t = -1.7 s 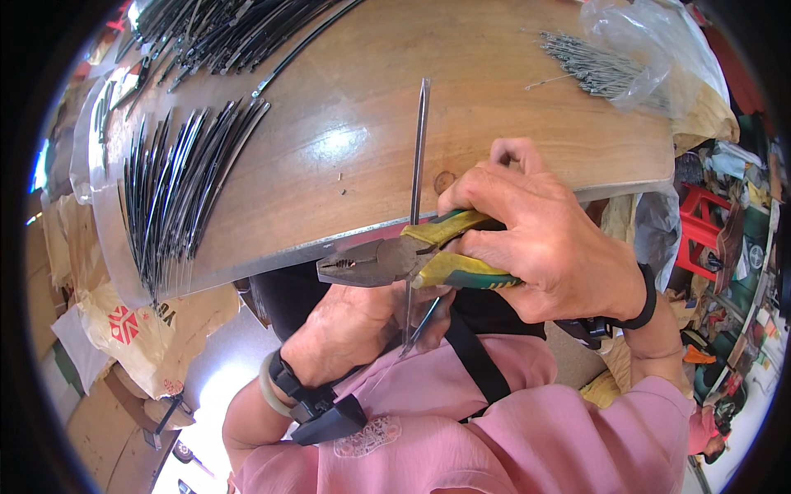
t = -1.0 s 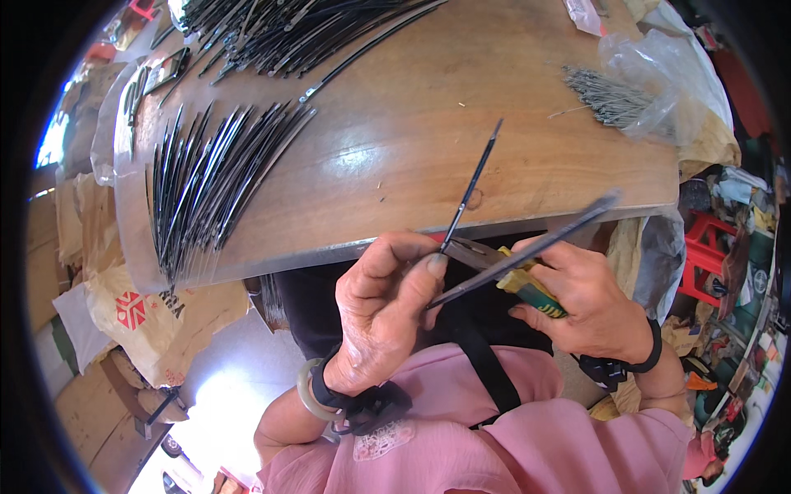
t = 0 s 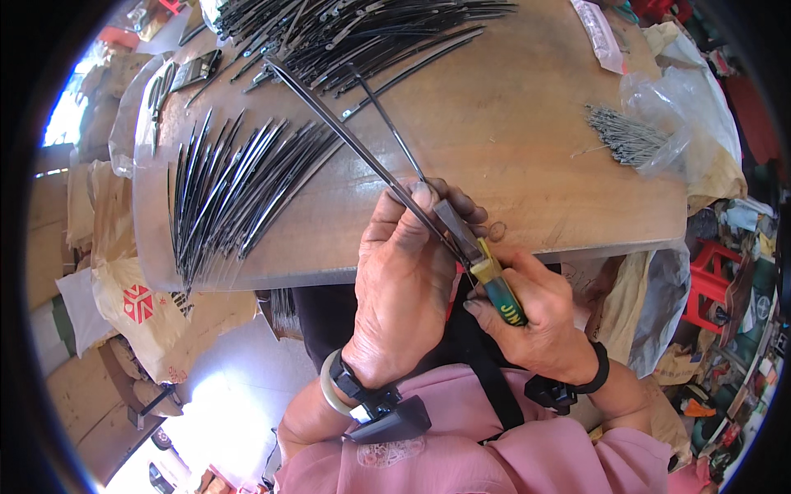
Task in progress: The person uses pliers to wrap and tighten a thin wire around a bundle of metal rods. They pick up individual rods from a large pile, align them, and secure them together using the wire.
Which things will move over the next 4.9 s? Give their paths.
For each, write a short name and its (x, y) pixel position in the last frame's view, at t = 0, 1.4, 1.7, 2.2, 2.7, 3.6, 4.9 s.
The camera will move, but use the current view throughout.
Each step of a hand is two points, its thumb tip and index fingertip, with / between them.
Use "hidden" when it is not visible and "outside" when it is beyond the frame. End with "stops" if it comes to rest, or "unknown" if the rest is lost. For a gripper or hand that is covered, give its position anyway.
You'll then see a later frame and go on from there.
yellow and green pliers: (480, 259) (662, 125) (634, 176) (754, 155) (756, 174) (505, 243) (518, 287)
hinged black metal rib: (377, 170) (322, 186) stops
hinged black metal rib: (410, 70) (410, 70) (417, 65) (449, 78) (413, 196) (455, 249) (514, 311)
thin silver wire: hidden (576, 185) (526, 232) (613, 170) (656, 204) (495, 291) hidden
left hand: (421, 194)/(438, 193) (511, 213)/(539, 183) (390, 130)/(390, 102) (357, 118)/(351, 105) (426, 289)/(448, 243) (469, 332)/(470, 323) (467, 276)/(472, 276)
right hand: (478, 308)/(484, 284) (611, 191)/(604, 172) (593, 232)/(598, 217) (711, 177)/(707, 162) (712, 202)/(705, 182) (549, 274)/(552, 248) (532, 332)/(537, 299)

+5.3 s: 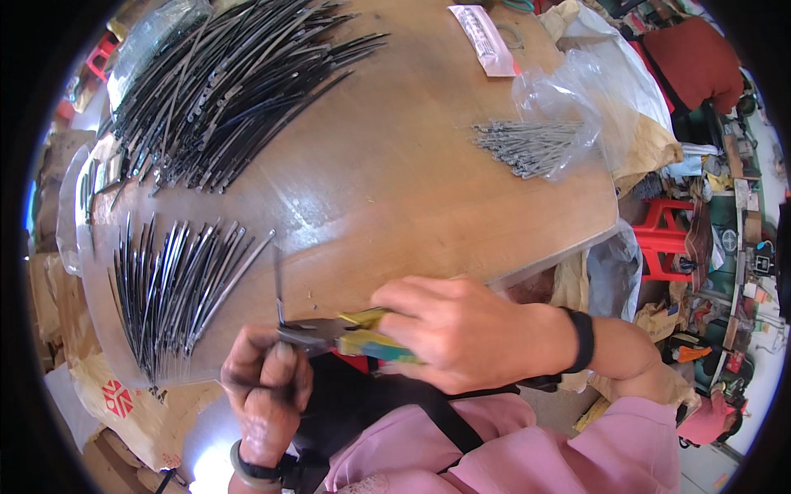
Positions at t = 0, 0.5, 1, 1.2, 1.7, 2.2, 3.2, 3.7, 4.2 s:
yellow and green pliers: (346, 336) (499, 147) (637, 121) (589, 175) (567, 215) (603, 229) (480, 256) (451, 317) (440, 322)
hinged black metal rib: (283, 324) (265, 291) stops
hinged black metal rib: hidden hidden (274, 133) (265, 141) (352, 304) (326, 308) (374, 286) (390, 288) (375, 300)
thin silver wire: hidden hidden (526, 186) (465, 237) (461, 282) (456, 327) (419, 343) (421, 348) (377, 397)
left hand: (273, 348)/(278, 350) (197, 308)/(188, 290) (231, 191)/(226, 180) (209, 189)/(208, 179) (297, 382)/(317, 305) (379, 377)/(375, 357) (386, 372)/(392, 358) (394, 374)/(400, 363) (372, 385)/(388, 345)
right hand: (413, 356)/(406, 325) (545, 171)/(537, 152) (598, 174)/(592, 153) (551, 220)/(551, 208) (583, 257)/(566, 246) (559, 291)/(557, 269) (451, 330)/(455, 313) (470, 333)/(473, 317) (476, 329)/(468, 315)

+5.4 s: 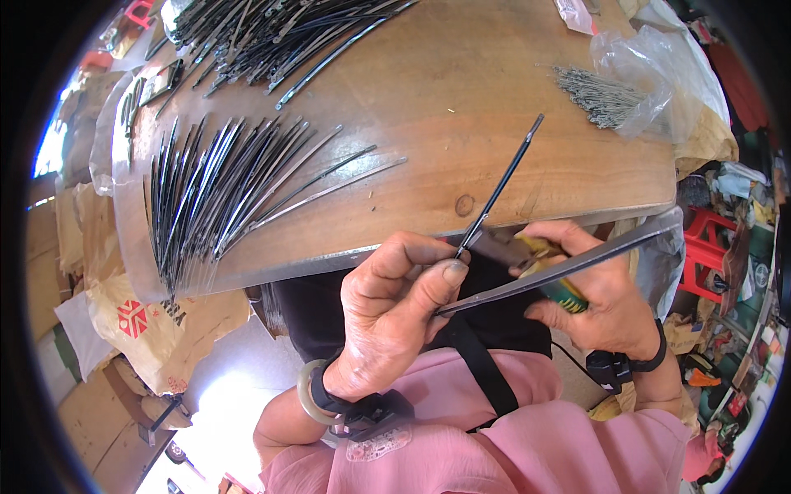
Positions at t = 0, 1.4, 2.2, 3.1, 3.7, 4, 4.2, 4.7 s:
yellow and green pliers: (529, 259) (598, 79) (694, 143) (583, 223) (508, 233) (483, 277) (562, 245) (506, 274)
hinged black metal rib: (513, 284) (333, 193) stops
hinged black metal rib: (340, 49) (344, 47) (371, 160) (441, 218) (432, 243) (464, 232) (463, 223) (509, 283)
thin silver wire: hidden hidden (592, 143) (516, 274) (448, 312) hidden hidden hidden
left hand: (456, 267)/(458, 262) (282, 101)/(283, 94) (370, 253)/(375, 209) (465, 320)/(462, 315) (436, 307)/(463, 286) (491, 295)/(489, 290) (476, 267)/(484, 277) (445, 264)/(450, 264)
right hand: (527, 322)/(529, 265) (655, 125)/(658, 106) (672, 167)/(674, 152) (569, 261)/(577, 233) (554, 261)/(546, 234) (544, 282)/(534, 260) (551, 255)/(559, 231) (524, 321)/(524, 278)

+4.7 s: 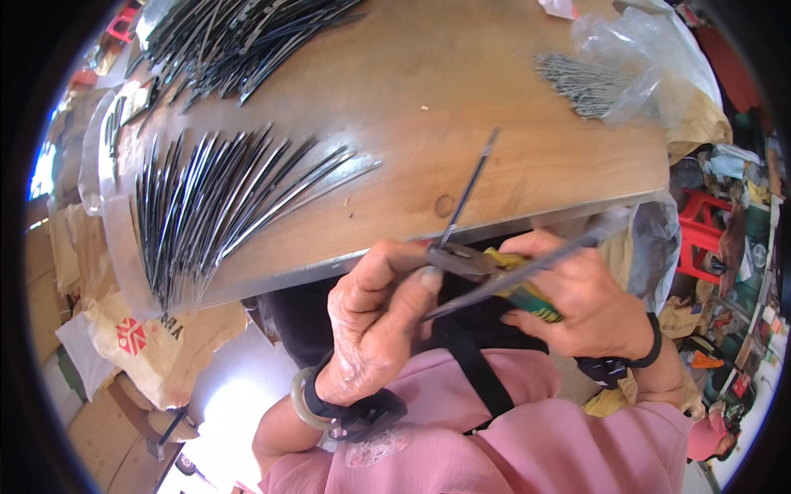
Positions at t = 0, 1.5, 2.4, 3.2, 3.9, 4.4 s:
yellow and green pliers: (492, 274) (641, 66) (675, 158) (617, 187) (616, 184) (548, 201)
hinged black metal rib: (494, 284) (281, 193) stops
hinged black metal rib: hidden (314, 58) (387, 229) (394, 228) (391, 230) (404, 223)
thin silver wire: hidden hidden (544, 224) (513, 265) (509, 263) (483, 280)
left hand: (425, 270)/(431, 269) (262, 106)/(259, 100) (430, 304)/(436, 272) (436, 301)/(436, 300) (435, 301)/(434, 297) (441, 309)/(446, 287)
right hand: (514, 321)/(510, 277) (662, 106)/(669, 91) (660, 201)/(651, 174) (572, 250)/(572, 233) (579, 243)/(576, 225) (516, 272)/(521, 252)

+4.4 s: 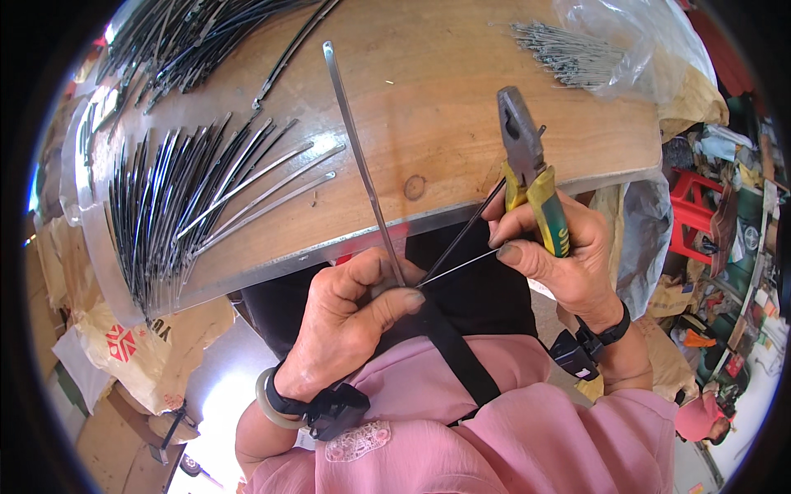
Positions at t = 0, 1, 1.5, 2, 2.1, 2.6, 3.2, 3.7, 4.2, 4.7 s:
yellow and green pliers: (530, 179) (467, 219) (450, 244) (477, 269) (469, 269) (395, 258) (514, 61) hidden hidden hidden
hinged black metal rib: (376, 207) (410, 208) (414, 206) (473, 295) (466, 285) (318, 243) (241, 186) stops
hinged black metal rib: (292, 49) (292, 49) (292, 49) (292, 49) (292, 49) (292, 49) (292, 49) (316, 16) outside (335, 92)
thin silver wire: (460, 267) (440, 282) hidden hidden hidden hidden hidden hidden hidden hidden
left hand: (417, 299)/(421, 275) (402, 312)/(423, 283) (426, 274)/(436, 281) (393, 280)/(407, 268) (388, 273)/(399, 266) (315, 252)/(315, 261) (193, 203)/(181, 178) (263, 77)/(255, 71) (239, 39)/(241, 37) (294, 178)/(303, 149)
right hand: (495, 258)/(501, 235) (509, 254)/(507, 224) (514, 249)/(513, 226) (487, 331)/(490, 276) (484, 323)/(486, 279) (445, 306)/(447, 265) (564, 88)/(562, 74) (644, 19)/(648, 3) outside outside

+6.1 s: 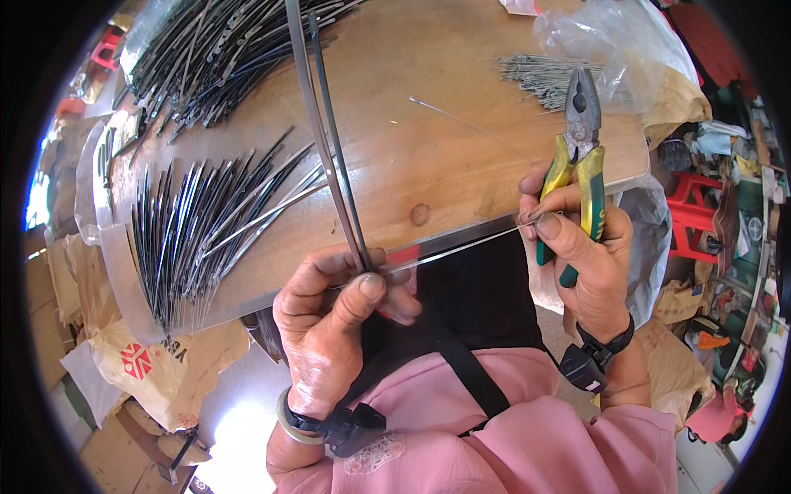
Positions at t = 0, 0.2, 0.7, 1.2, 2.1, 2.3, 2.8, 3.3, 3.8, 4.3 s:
yellow and green pliers: (577, 161) (604, 168) (611, 162) (544, 195) (417, 299) (413, 301) (486, 268) (403, 303) (551, 143) (601, 206)
hinged black metal rib: (331, 154) (232, 195) (348, 226) (367, 245) (409, 233) (400, 244) (473, 310) (341, 300) (282, 234) (282, 234)
thin silver wire: (457, 249) (483, 227) (467, 258) (453, 276) (384, 371) (382, 374) hidden hidden hidden hidden
thin silver wire: (472, 126) (472, 126) (472, 126) (472, 126) (472, 126) (472, 126) (472, 126) (472, 126) (472, 126) (469, 152)
left hand: (373, 282)/(375, 254) (320, 302)/(325, 261) (390, 320)/(388, 300) (405, 320)/(403, 319) (417, 316)/(430, 294) (415, 298)/(433, 308) (398, 295)/(395, 282) (346, 299)/(331, 302) (241, 274)/(218, 244) (486, 278)/(506, 187)
right hand: (552, 222)/(543, 205) (601, 194)/(587, 181) (592, 224)/(580, 207) (509, 253)/(516, 224) (478, 297)/(463, 282) (475, 300)/(469, 279) (489, 338)/(488, 276) (452, 332)/(447, 299) (553, 180)/(558, 156) (568, 232)/(575, 221)

